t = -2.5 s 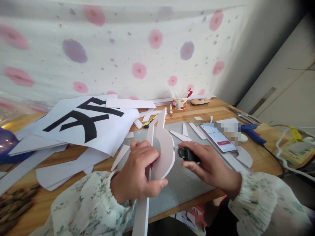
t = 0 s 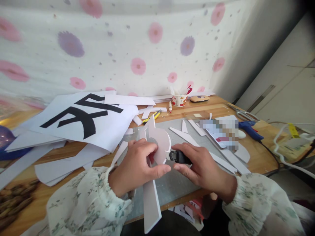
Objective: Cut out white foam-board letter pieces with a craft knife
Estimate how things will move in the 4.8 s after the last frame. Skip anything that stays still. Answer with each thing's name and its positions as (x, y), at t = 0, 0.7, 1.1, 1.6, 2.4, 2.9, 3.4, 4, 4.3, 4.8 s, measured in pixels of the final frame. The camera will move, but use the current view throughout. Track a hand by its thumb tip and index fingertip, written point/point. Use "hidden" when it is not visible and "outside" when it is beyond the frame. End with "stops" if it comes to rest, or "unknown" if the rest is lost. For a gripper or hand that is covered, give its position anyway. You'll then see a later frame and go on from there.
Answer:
white foam-board letter piece: (161, 141) (164, 141) (165, 139) (169, 143) (159, 137) (162, 139) (161, 137) (156, 135) (159, 135) (162, 138)
black craft knife: (179, 157) (184, 156) (184, 161) (190, 151) (184, 157) (181, 155) (185, 151) (185, 154) (177, 159) (179, 156)
left hand: (169, 165)/(152, 163) (172, 173)/(152, 165) (173, 177)/(155, 168) (172, 178)/(154, 169) (168, 163)/(155, 160) (167, 164)/(155, 164) (167, 166)/(157, 163) (163, 160)/(151, 159) (164, 162)/(155, 162) (165, 169)/(155, 167)
right hand: (173, 167)/(171, 152) (179, 166)/(175, 151) (182, 175)/(175, 156) (184, 160)/(179, 147) (170, 156)/(173, 155) (173, 163)/(176, 154) (175, 161)/(173, 151) (170, 154)/(176, 157) (174, 161)/(173, 159) (178, 153)/(177, 154)

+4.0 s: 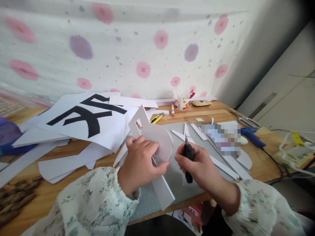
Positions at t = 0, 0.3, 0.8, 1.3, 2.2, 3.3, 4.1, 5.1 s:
white foam-board letter piece: (159, 137) (163, 137) (167, 140) (163, 138) (158, 132) (153, 145) (154, 148) (152, 148)
black craft knife: (188, 157) (180, 162) (182, 159) (190, 158) (186, 164) (177, 165) (175, 168) (183, 159)
left hand: (166, 162)/(154, 161) (168, 164)/(159, 163) (169, 171)/(159, 168) (167, 165)/(155, 162) (162, 142)/(165, 154) (160, 155)/(165, 172) (158, 160)/(164, 189) (167, 167)/(168, 176)
right hand: (174, 157)/(179, 160) (177, 164)/(176, 161) (181, 156)/(180, 157) (175, 152)/(176, 153) (174, 151)/(177, 156) (172, 162)/(172, 164) (170, 161)/(170, 165) (175, 156)/(175, 158)

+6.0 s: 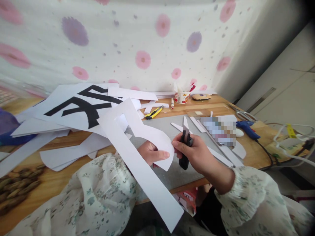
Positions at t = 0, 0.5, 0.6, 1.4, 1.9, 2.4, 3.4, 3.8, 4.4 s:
white foam-board letter piece: (152, 135) (153, 136) (153, 135) (153, 138) (155, 132) (154, 135) (152, 139) (152, 137) (156, 140)
black craft knife: (186, 147) (190, 150) (187, 148) (182, 152) (182, 148) (197, 150) (189, 135) (183, 136) (189, 148)
left hand: (170, 154)/(169, 157) (170, 153)/(167, 157) (170, 153)/(169, 155) (172, 155)/(172, 161) (166, 145)/(172, 152) unknown
right hand: (171, 141)/(174, 146) (176, 144)/(175, 146) (174, 143)/(173, 146) (167, 139)/(170, 146) (171, 136)/(171, 145) (180, 144)/(183, 150) (181, 133)/(183, 135) (177, 139)/(178, 141) (176, 142)/(178, 148)

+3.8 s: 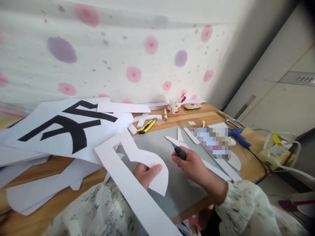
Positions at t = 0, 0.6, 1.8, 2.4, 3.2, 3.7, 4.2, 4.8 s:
white foam-board letter piece: (147, 159) (151, 164) (154, 158) (155, 158) (152, 158) (154, 164) (154, 164) (158, 173)
black craft knife: (180, 153) (186, 169) (179, 179) (180, 185) (188, 171) (183, 188) (182, 187) (179, 166)
left hand: (162, 164)/(161, 170) (171, 172)/(171, 180) (158, 167)/(171, 174) (158, 169)/(172, 176) (167, 174)/(167, 177) (165, 179)/(166, 179) (161, 178)/(166, 194) (169, 187)/(170, 200)
right hand: (173, 157)/(175, 159) (173, 165)/(175, 170) (168, 175)/(169, 182) (167, 178)/(170, 183) (174, 168)/(179, 177) (182, 188)/(180, 190) (177, 184)/(176, 188) (172, 165)/(175, 169)

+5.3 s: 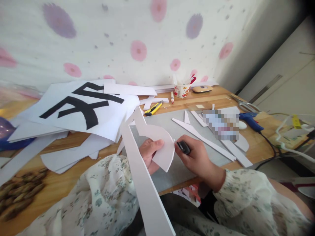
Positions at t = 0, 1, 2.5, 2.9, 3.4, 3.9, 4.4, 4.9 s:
white foam-board letter piece: (156, 134) (157, 134) (148, 129) (152, 131) (151, 130) (151, 131) (149, 132) (148, 135)
black craft knife: (184, 147) (182, 136) (190, 145) (184, 146) (181, 145) (179, 139) (180, 141) (184, 140)
left hand: (166, 139)/(166, 151) (164, 142)/(167, 156) (165, 132)/(167, 147) (164, 136)/(168, 143) (162, 136)/(168, 144) (168, 145)/(170, 152) (167, 137)/(169, 146) unknown
right hand: (176, 147)/(179, 150) (172, 136)/(178, 141) (176, 144)/(177, 148) (176, 148)/(172, 147) (176, 147)/(171, 143) (172, 143)/(168, 139) (166, 134)/(171, 140) (172, 132)/(174, 140)

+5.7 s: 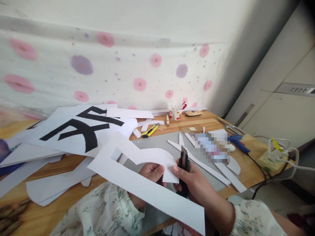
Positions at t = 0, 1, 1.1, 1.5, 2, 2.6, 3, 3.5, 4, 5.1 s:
white foam-board letter piece: (149, 156) (149, 177) (148, 187) (148, 182) (153, 179) (159, 188) (159, 195) (152, 193) (153, 195) (169, 139)
black craft knife: (184, 170) (186, 164) (181, 172) (195, 145) (197, 161) (193, 161) (192, 160) (193, 164) (195, 163) (201, 157)
left hand: (166, 163)/(168, 179) (146, 154)/(161, 164) (155, 171)/(166, 178) (161, 166)/(164, 167) (159, 156)/(159, 156) (165, 164)/(164, 159) (157, 153)/(171, 164) (153, 152)/(171, 163) (153, 152)/(172, 163) (174, 158)/(171, 137)
right hand: (171, 166)/(173, 172) (177, 170)/(182, 174) (173, 178)/(177, 182) (189, 145)/(184, 153) (189, 150)/(189, 153) (179, 154)/(185, 158) (179, 153)/(182, 157) (181, 154)/(183, 155) (182, 155)/(184, 157) (186, 155)/(186, 157)

